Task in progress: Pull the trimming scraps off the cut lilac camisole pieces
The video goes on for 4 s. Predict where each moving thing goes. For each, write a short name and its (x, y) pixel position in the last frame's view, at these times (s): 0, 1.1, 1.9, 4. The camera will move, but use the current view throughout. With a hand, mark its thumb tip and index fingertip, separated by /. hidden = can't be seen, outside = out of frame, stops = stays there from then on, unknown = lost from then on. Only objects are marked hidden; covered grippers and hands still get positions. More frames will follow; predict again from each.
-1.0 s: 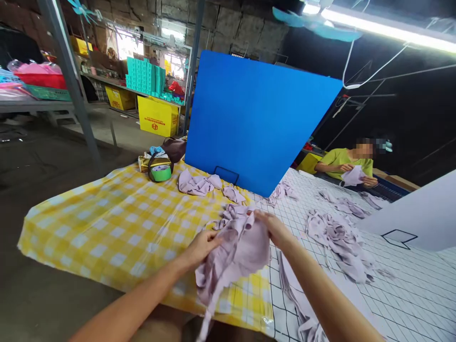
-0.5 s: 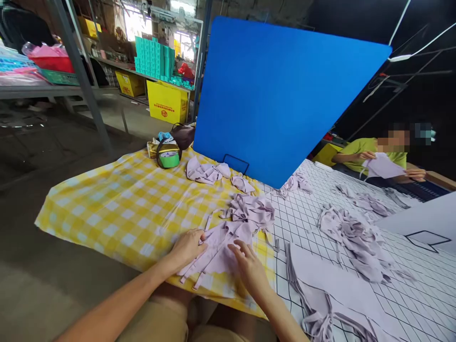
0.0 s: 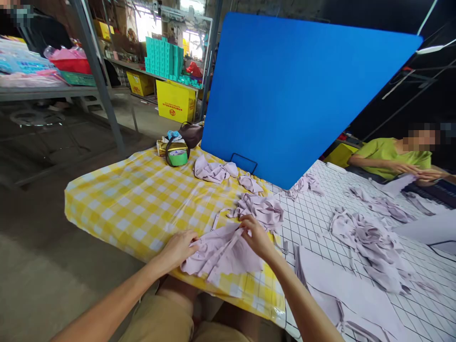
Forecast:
left hand: (196, 245)/(197, 246) (212, 278)/(216, 269) (214, 263)/(219, 268) unknown
right hand: (243, 229)/(239, 229) (233, 270)/(230, 272) (237, 265)/(234, 268) (280, 279)/(283, 292)

